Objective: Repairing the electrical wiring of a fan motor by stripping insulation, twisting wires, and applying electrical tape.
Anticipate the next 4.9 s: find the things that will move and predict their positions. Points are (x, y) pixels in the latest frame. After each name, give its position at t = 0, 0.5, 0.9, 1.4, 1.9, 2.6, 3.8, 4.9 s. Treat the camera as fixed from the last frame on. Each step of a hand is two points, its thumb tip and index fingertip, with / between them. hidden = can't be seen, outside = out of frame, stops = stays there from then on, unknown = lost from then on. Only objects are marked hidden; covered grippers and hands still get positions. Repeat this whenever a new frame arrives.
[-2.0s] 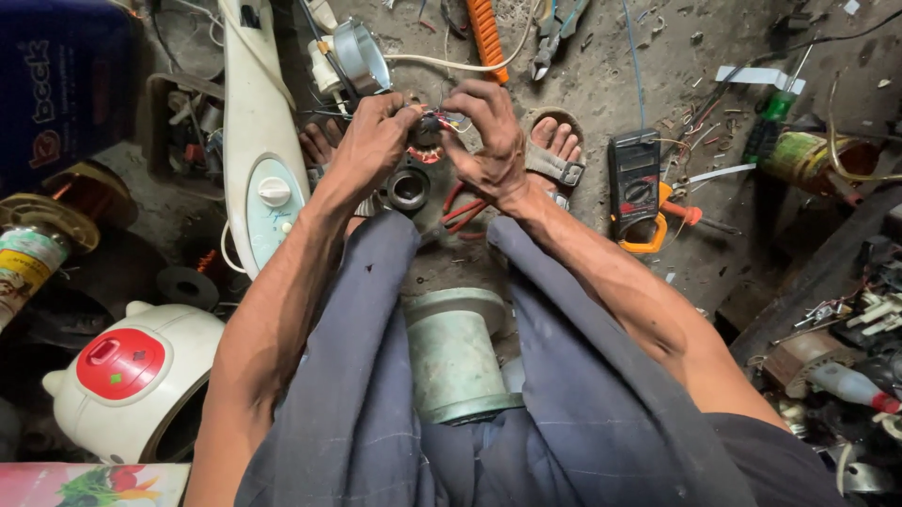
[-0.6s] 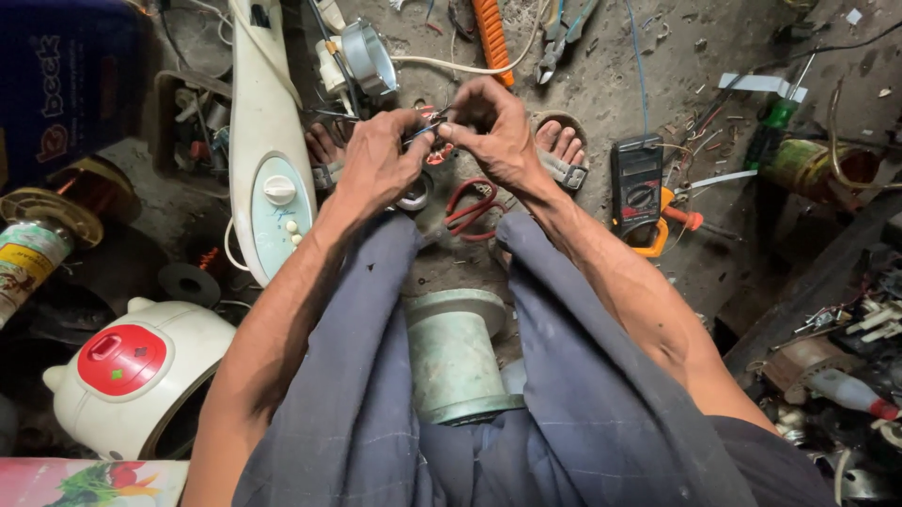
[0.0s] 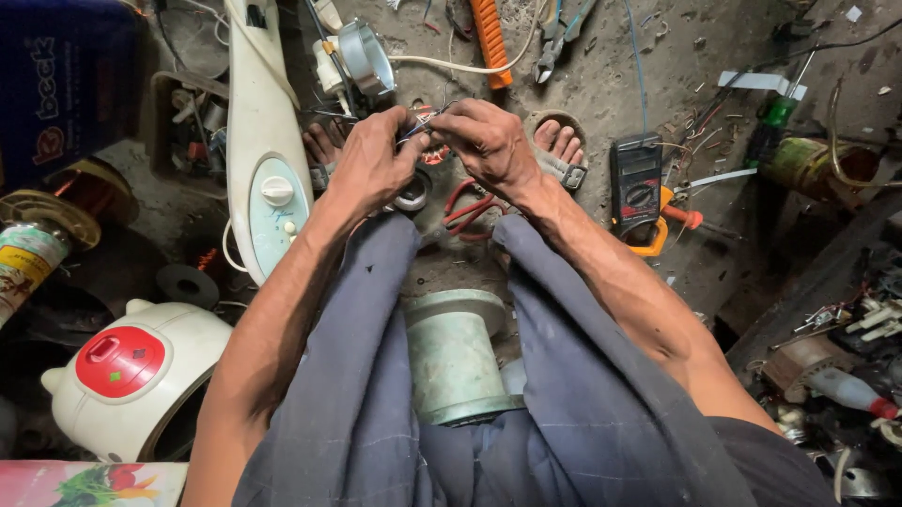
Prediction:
left hand: (424, 140)/(416, 138) (431, 138)/(419, 145) (425, 126)/(396, 148) (430, 152)/(420, 143) (423, 130)/(410, 147) (410, 137)/(408, 131) (436, 128)/(434, 117) (453, 145)/(456, 144)
right hand: (435, 127)/(430, 127) (439, 142)/(450, 134) (436, 137)/(440, 132) (437, 135)/(438, 126) (443, 127)/(443, 130) (431, 134)/(439, 135) (479, 115)/(485, 109) (463, 130)/(462, 128)

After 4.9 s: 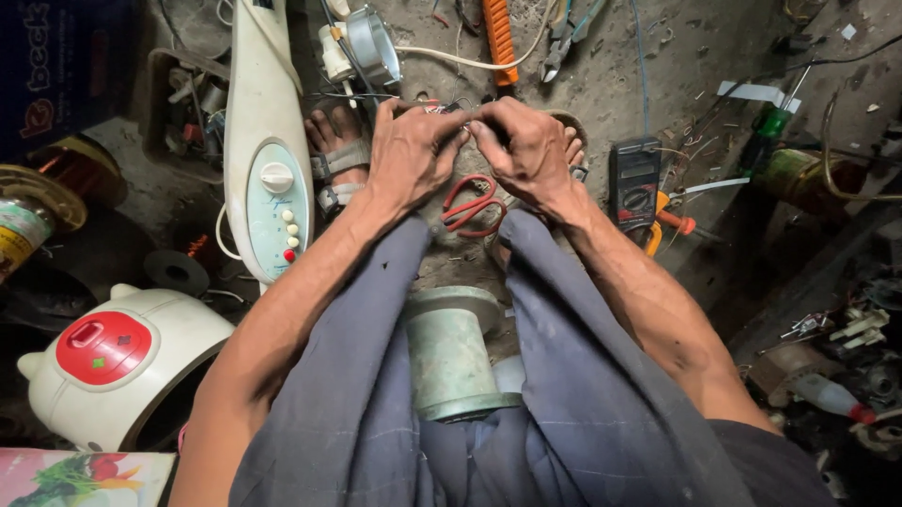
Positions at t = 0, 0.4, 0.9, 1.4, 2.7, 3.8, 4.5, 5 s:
small motor stator with copper coils and lead wires: (438, 118) (440, 117) (449, 126) (448, 123) hidden (464, 138) (461, 147) (461, 150)
left hand: (462, 139)/(466, 138) (450, 124)/(453, 126) (442, 124)/(455, 115) (437, 126)/(453, 122) (450, 144)/(464, 130) stops
right hand: (474, 123)/(473, 122) (471, 127)/(475, 132) (482, 134)/(479, 106) (466, 124)/(476, 126) (472, 127)/(475, 139) (470, 122)/(487, 135) (470, 130)/(471, 136) (480, 136)/(473, 138)

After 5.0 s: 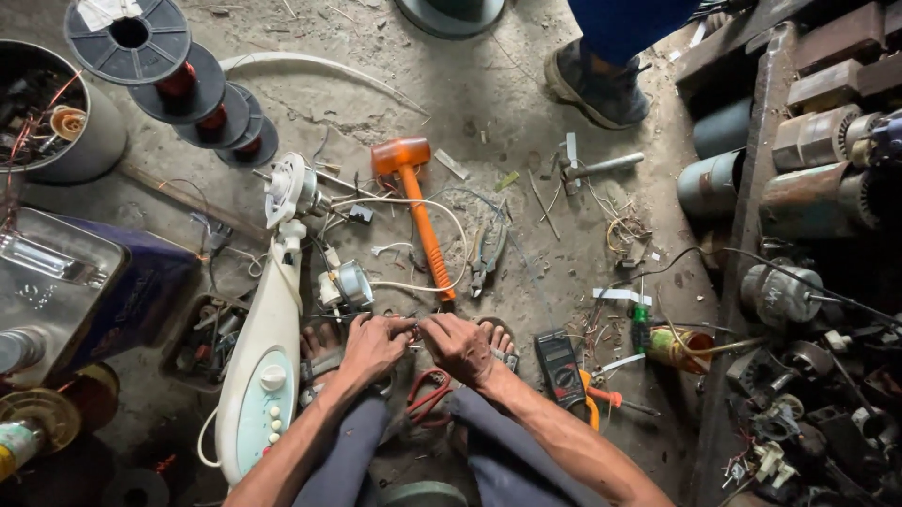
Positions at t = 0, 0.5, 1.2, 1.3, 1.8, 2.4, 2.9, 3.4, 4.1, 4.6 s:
left hand: (405, 337)/(417, 324) (405, 334)/(418, 323) (402, 334)/(417, 322) (402, 333)/(415, 323) (409, 336)/(414, 338) (421, 321)/(422, 327) (424, 318)/(423, 322) (418, 322)/(418, 330) (381, 394)/(383, 393) (388, 389)/(392, 385)
right hand: (426, 325)/(421, 326) (419, 331)/(413, 321) (416, 325)/(416, 327) (418, 329)/(420, 328) (411, 325)/(422, 331) (443, 326)/(440, 321) (457, 335)/(452, 330) (455, 337)/(450, 332) (448, 374)/(451, 369) (409, 410)/(409, 408)

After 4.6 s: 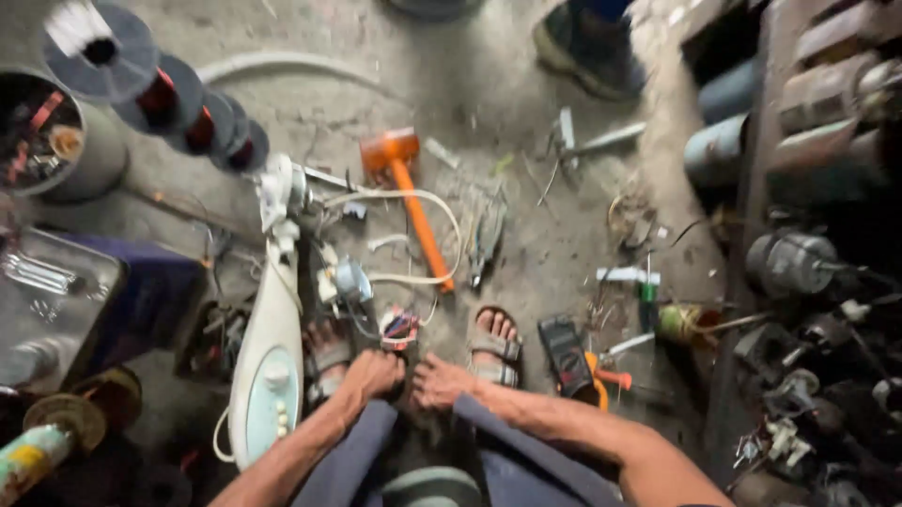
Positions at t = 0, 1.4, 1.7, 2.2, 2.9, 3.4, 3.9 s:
roll of black electrical tape: hidden (432, 299) (434, 315) (432, 297) (430, 331) (420, 341) (416, 339)
red-handled scissors: hidden (491, 275) (497, 279) (503, 277) (486, 301) (461, 322) (466, 332)
left hand: (393, 369)/(397, 365) (429, 303)/(423, 312) (422, 321)/(425, 292) (441, 322)/(427, 309) (421, 314)/(420, 307) (404, 302)/(403, 307) (386, 299)/(382, 301)
right hand: (412, 389)/(413, 387) (437, 317)/(456, 291) (447, 315)/(462, 292) (451, 309)/(474, 288) (439, 338)/(463, 314) (425, 360)/(441, 330) (475, 376)/(453, 338)

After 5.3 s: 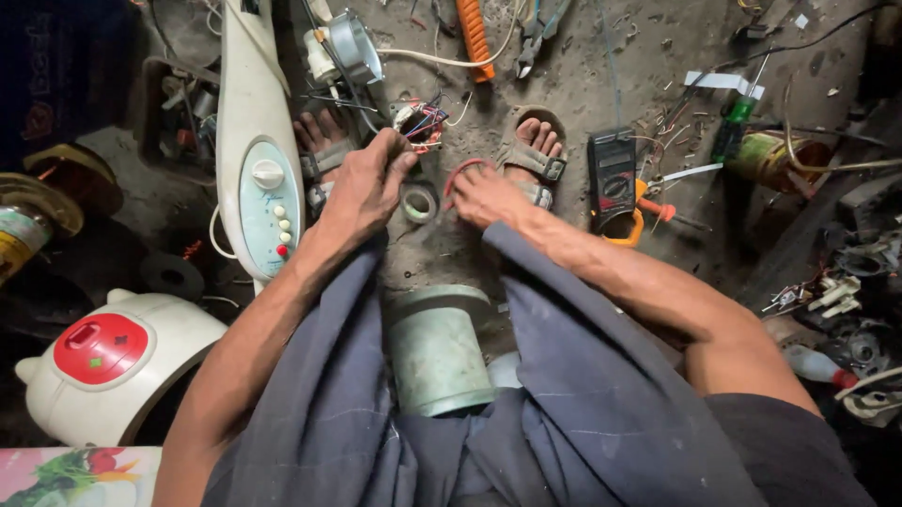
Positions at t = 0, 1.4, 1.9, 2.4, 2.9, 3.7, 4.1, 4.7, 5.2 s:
small motor stator with copper coils and lead wires: (420, 125) (453, 127) (440, 125) stops
short strip of black tape: (400, 144) hidden (439, 140) (436, 132) (435, 130) (433, 135) (431, 133) (431, 122) (430, 117)
left hand: (408, 156)/(406, 159) (429, 128)/(440, 131) (436, 122)/(434, 123) (431, 128)/(424, 115) (429, 135)/(423, 121) (426, 130)/(430, 120) (435, 142)/(436, 126) (421, 125)/(427, 120) (426, 126)/(432, 112)
right hand: (462, 205)/(468, 191) (434, 83)/(431, 81) (446, 151)/(444, 144) (438, 140)/(438, 138) (438, 137)/(438, 130) (434, 146)/(435, 139) (441, 135)/(450, 151) (436, 132)/(441, 126) (435, 132)/(434, 124)

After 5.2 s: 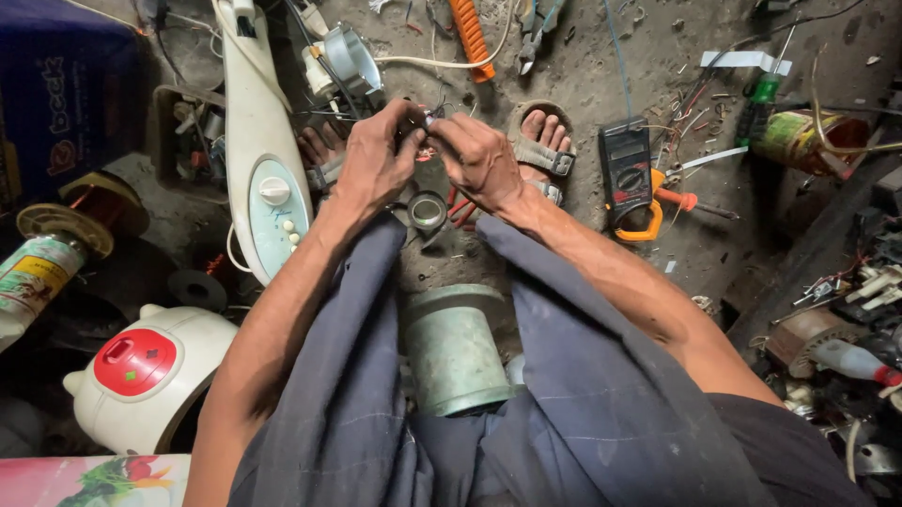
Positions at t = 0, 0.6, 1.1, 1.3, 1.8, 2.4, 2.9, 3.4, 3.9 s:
left hand: (422, 133)/(426, 118) (432, 126)/(426, 139) (410, 131)/(413, 147) (409, 130)/(413, 147) (418, 129)/(416, 132) (420, 132)/(412, 139) (418, 125)/(409, 139) (419, 134)/(413, 133) (424, 145)/(413, 116)
right hand: (432, 138)/(430, 130) (436, 131)/(437, 114) (433, 129)/(428, 116) (432, 131)/(426, 123) (436, 128)/(454, 107) (431, 127)/(424, 125) (440, 137)/(438, 121) (433, 126)/(434, 125) (428, 137)/(431, 133)

